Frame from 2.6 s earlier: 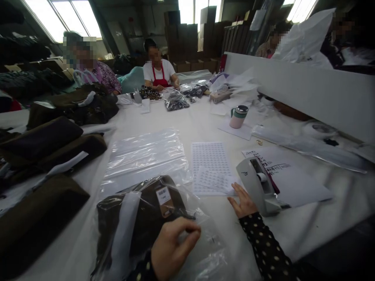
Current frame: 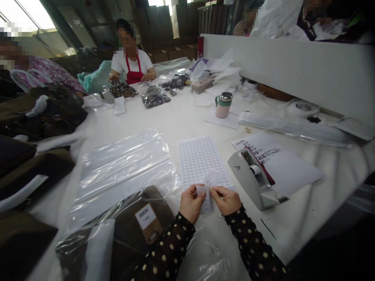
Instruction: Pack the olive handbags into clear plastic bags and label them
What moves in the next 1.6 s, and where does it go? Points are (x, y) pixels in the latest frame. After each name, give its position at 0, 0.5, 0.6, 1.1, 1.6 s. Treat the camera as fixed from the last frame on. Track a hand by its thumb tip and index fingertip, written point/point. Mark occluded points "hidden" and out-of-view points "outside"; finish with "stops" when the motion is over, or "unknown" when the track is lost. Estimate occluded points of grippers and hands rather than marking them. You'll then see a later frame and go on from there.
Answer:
olive handbag in clear plastic bag: (117, 238) (117, 238) (117, 238) (117, 238) (116, 257)
small white label sheet: (212, 186) (219, 179) stops
small white sticker label: (201, 190) (191, 202) (180, 217) outside outside
left hand: (206, 191)/(204, 186) (184, 205)/(196, 197) (158, 214)/(178, 208) outside outside
right hand: (211, 189)/(209, 189) (198, 209)/(192, 198) (190, 223)/(183, 207) outside outside

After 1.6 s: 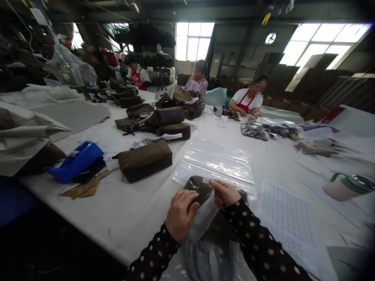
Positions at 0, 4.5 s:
left hand: (198, 205)/(200, 197) (152, 201)/(153, 198)
right hand: (212, 181)/(211, 185) (222, 264)/(229, 254)

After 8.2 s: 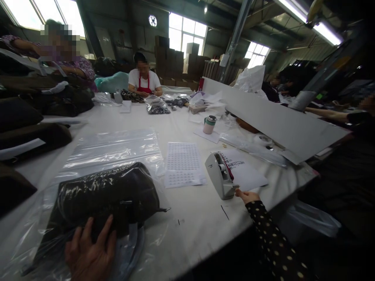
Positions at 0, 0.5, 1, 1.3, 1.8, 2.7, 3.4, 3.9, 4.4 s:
olive handbag in clear plastic bag: (103, 205) (102, 206) (103, 205) (102, 210) (97, 211) (109, 209) (106, 224) (83, 240) (99, 233)
strip of clear tape: (234, 186) (229, 178) (237, 198) (169, 206) hidden hidden hidden hidden hidden
left hand: (113, 232)/(110, 216) (111, 232)/(109, 217) (111, 233)/(110, 219) (108, 237)/(110, 220) (109, 242)/(106, 226) outside (105, 266)/(94, 244) (100, 260)/(82, 244) (105, 258)/(92, 240)
right hand: (236, 189)/(239, 196) (232, 178)/(236, 173) (235, 195)/(241, 185) (175, 205)/(177, 185) unknown

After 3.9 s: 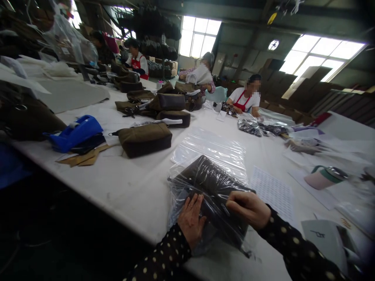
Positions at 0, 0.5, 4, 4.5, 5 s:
olive handbag with wrapped handles: (145, 139) (145, 139) (148, 146) (208, 203) (221, 223)
left hand: (204, 216)/(203, 197) (202, 217)/(203, 198) (130, 109)/(131, 115) (196, 155)/(195, 158) (223, 205)/(228, 192)
right hand: (228, 203)/(232, 211) (205, 194)/(210, 186) unknown

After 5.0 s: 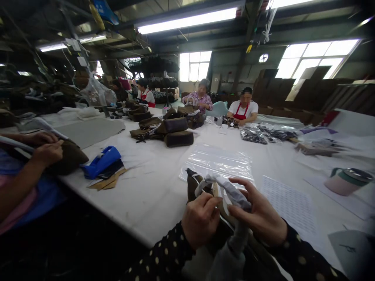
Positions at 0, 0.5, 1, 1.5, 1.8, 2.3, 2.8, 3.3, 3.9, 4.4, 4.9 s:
olive handbag with wrapped handles: (226, 233) (220, 225) (225, 228) (203, 230) (233, 253) (234, 223) (230, 218) (233, 220) (239, 218) (239, 219) (235, 218)
left hand: (219, 212)/(223, 201) (203, 191)/(202, 196) (182, 186)/(181, 185) (187, 181)/(190, 182) (197, 196)/(201, 193) (203, 190)/(204, 189) (224, 194)/(223, 189) (225, 199)/(223, 189) (224, 183)/(233, 176) (244, 178)/(249, 170) (242, 175)/(245, 171)
right hand: (228, 206)/(230, 182) (230, 204)/(232, 183) (226, 172)/(228, 163) (240, 203)/(234, 180) (251, 178)/(256, 173) (248, 185)/(242, 177) (270, 208)/(282, 203) (261, 215)/(267, 200) (268, 191)/(258, 174) (263, 197)/(255, 189) (237, 181)/(235, 175)

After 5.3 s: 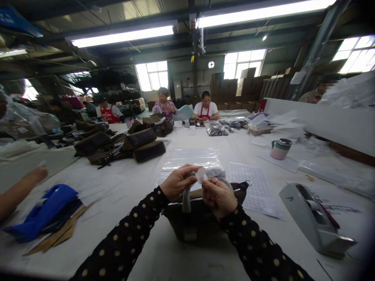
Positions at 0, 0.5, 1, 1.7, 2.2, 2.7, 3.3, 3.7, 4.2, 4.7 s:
olive handbag with wrapped handles: (199, 217) (202, 217) (203, 213) (203, 217) (198, 217) (199, 215) (183, 219) (206, 260) (208, 257) (206, 234)
left hand: (197, 178)/(203, 169) (186, 187)/(195, 173) (187, 185)/(194, 171) (193, 188)/(196, 171) (200, 178)/(197, 178) (198, 161)/(197, 166) (154, 188)/(158, 187) (171, 256)/(174, 243) (168, 250)/(163, 237) (173, 229)/(163, 207)
right hand: (203, 179)/(204, 185) (220, 179)/(212, 173) (217, 174)/(209, 171) (214, 191)/(204, 166) (203, 183)/(195, 181) (198, 176)/(195, 170) (189, 155)/(197, 148) unknown

